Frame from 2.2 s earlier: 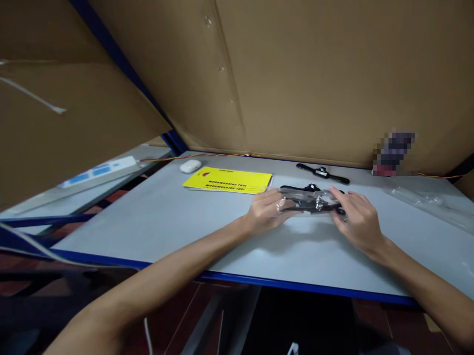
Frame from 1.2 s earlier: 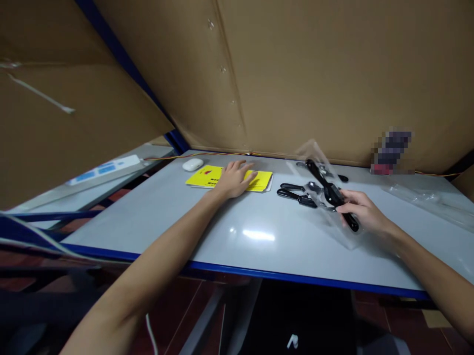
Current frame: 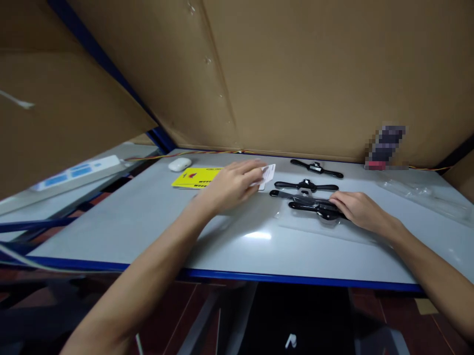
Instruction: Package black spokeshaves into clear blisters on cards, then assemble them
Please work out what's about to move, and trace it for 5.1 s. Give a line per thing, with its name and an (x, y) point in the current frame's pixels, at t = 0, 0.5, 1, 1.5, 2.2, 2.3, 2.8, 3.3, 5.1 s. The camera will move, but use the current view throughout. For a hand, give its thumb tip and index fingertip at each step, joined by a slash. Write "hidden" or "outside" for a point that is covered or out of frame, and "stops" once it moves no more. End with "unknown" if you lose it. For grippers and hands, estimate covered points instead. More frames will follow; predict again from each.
black spokeshave: (325, 210) (329, 209) (331, 208) (332, 209) (330, 212) (330, 211) (314, 218) (319, 213) hidden
clear plastic blister: (323, 216) (328, 216) (329, 215) (330, 216) (328, 218) (329, 217) (315, 224) (321, 220) hidden
yellow and white backing card: (248, 182) (244, 197) (238, 198) (237, 203) (240, 203) (241, 203) (243, 204) (263, 209) (278, 221)
left hand: (258, 181)/(259, 184) (285, 215)/(292, 180) (287, 203)/(286, 185) (285, 199)/(284, 186) (287, 201)/(289, 191) (288, 203)/(290, 191) (303, 212)/(305, 195) (280, 194)/(270, 196) (346, 301)/(352, 274)
right hand: (333, 199)/(333, 207) (336, 200)/(336, 204) (338, 197)/(338, 204) (338, 197)/(339, 203) (337, 200)/(336, 205) (337, 200)/(336, 206) (321, 209)/(322, 213) (328, 204)/(327, 207) (324, 221)/(330, 225)

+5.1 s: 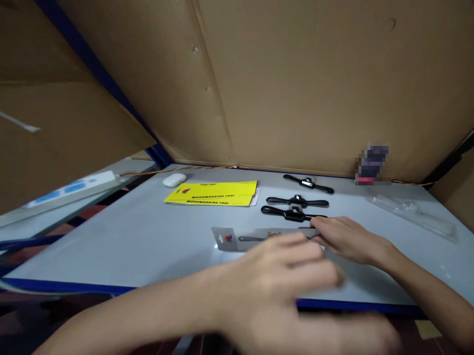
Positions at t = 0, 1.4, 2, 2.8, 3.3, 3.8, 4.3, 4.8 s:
black spokeshave: hidden hidden hidden (294, 188) (233, 175) stops
clear plastic blister: hidden hidden hidden (295, 188) (234, 174) stops
yellow and white backing card: (267, 238) (291, 208) (294, 210) (297, 196) (232, 179) stops
left hand: (324, 324)/(334, 294) (268, 194)/(250, 198) (259, 200)/(269, 194) (248, 182)/(252, 177) (251, 191)/(251, 188) (249, 189)/(248, 191) (253, 188)/(254, 192) (267, 209)/(271, 208)
right hand: (313, 237)/(319, 241) (318, 210)/(321, 201) (324, 210)/(317, 206) (326, 208)/(313, 200) (258, 179)/(244, 180) (272, 184)/(268, 180) (372, 194)/(379, 196) (380, 194)/(385, 184)

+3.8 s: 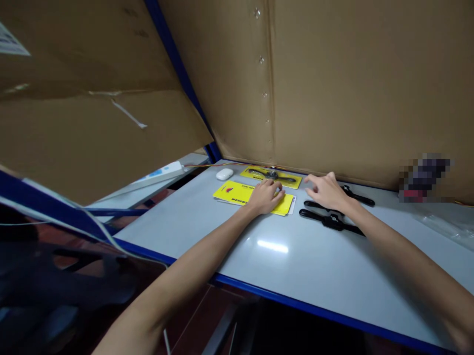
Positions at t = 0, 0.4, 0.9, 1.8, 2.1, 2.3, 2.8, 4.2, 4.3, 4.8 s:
black spokeshave: (332, 222) (332, 222) (332, 222) (330, 222) (331, 222) (331, 222) (342, 235) (341, 224) (341, 223) (346, 221)
clear plastic blister: hidden hidden (458, 235) (423, 222) (418, 217) (424, 211) (339, 227) (336, 217) (336, 217) (344, 217)
left hand: (284, 190)/(281, 191) (291, 191)/(290, 194) (303, 212)/(305, 212) (304, 217)/(306, 212) (304, 217)/(307, 211) (304, 217)/(307, 213) (312, 229)/(317, 225) (314, 213)/(311, 214) (314, 212)/(309, 213) (314, 209)/(300, 192)
right hand: (308, 188)/(303, 183) (417, 212)/(424, 215) (429, 214)/(435, 202) (414, 216)/(418, 211) (417, 218)/(419, 209) (418, 210)/(424, 201) (351, 237)/(347, 220) (362, 232)/(347, 210) (363, 231)/(349, 212) (365, 235)/(353, 224)

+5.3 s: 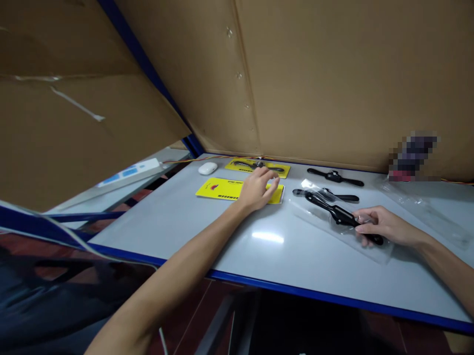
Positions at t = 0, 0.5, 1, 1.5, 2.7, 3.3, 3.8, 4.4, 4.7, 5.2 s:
black spokeshave: (342, 215) (344, 222) (350, 217) (354, 214) (352, 217) (352, 216) (353, 216) (350, 219) (342, 223) (328, 218)
clear plastic blister: (341, 221) (344, 233) (349, 225) (352, 222) (352, 224) (352, 223) (352, 223) (350, 226) (343, 230) (331, 226)
yellow and white backing card: (237, 190) (239, 191) (248, 194) (248, 205) (278, 207) (267, 208) (263, 215) (268, 215) (272, 218) (266, 212)
left hand: (277, 179)/(277, 182) (273, 181)/(270, 184) (283, 182)/(276, 184) (294, 190)/(284, 194) (308, 216)/(310, 200) (303, 211)/(303, 194) (300, 212)/(298, 200) (309, 222)/(311, 201) (315, 228)/(317, 206) (310, 220)/(298, 205)
right hand: (352, 229)/(347, 226) (354, 221)/(347, 218) (360, 208)/(354, 210) (363, 202)/(359, 210) (359, 206)/(360, 213) (361, 205)/(358, 211) (362, 205)/(360, 211) (361, 209)/(356, 212) (353, 214)/(348, 213) (357, 218)/(366, 222)

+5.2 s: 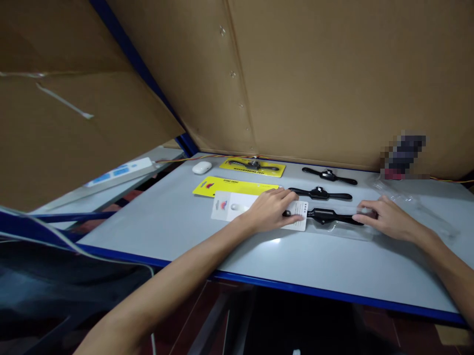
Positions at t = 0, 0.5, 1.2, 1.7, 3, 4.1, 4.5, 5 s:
black spokeshave: (323, 216) (315, 217) (324, 225) hidden hidden hidden (270, 164) (257, 157)
clear plastic blister: (326, 224) (319, 225) (328, 234) hidden hidden hidden (269, 163) (257, 156)
yellow and white backing card: (259, 210) (255, 212) (271, 215) (285, 219) (305, 218) (308, 213) (266, 168) (252, 159)
left hand: (304, 218)/(293, 204) (303, 224)/(288, 205) (319, 232)/(306, 211) (333, 236)/(318, 215) (314, 220)/(290, 208) (303, 215)/(306, 203) (256, 173)/(267, 159) (249, 164)/(257, 152)
right hand: (351, 216)/(359, 219) (344, 218)/(352, 230) (330, 223)/(329, 234) (332, 227)/(342, 237) (340, 222)/(341, 219) (344, 218)/(334, 215) (372, 192)/(367, 189) (389, 194)/(397, 187)

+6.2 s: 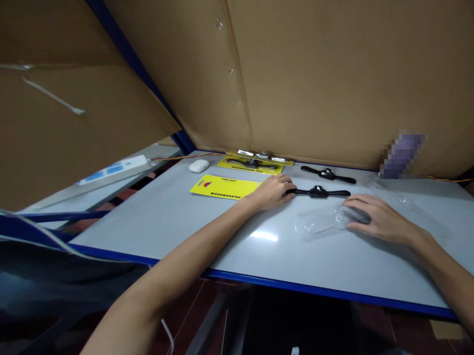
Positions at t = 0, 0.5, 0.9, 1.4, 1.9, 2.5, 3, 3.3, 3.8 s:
black spokeshave: (318, 192) (327, 204) (329, 200) (332, 204) (328, 195) (325, 210) (323, 214) (321, 218) (312, 226)
clear plastic blister: (333, 221) (336, 194) (331, 193) (324, 192) (323, 186) (329, 220) (332, 225) (337, 221) (355, 168)
left hand: (293, 194)/(296, 190) (300, 205)/(302, 205) (306, 194)/(303, 191) (311, 201)/(310, 199) (300, 178)/(283, 170) (310, 211)/(317, 196) (320, 224)/(319, 204) (317, 223)/(314, 210) (308, 214)/(308, 216)
right hand: (347, 223)/(341, 208) (346, 202)/(345, 183) (341, 212)/(338, 188) (341, 207)/(334, 198) (340, 212)/(339, 215) (335, 224)/(342, 230) (333, 222)/(343, 234) (336, 219)/(333, 227) (370, 187)/(367, 180)

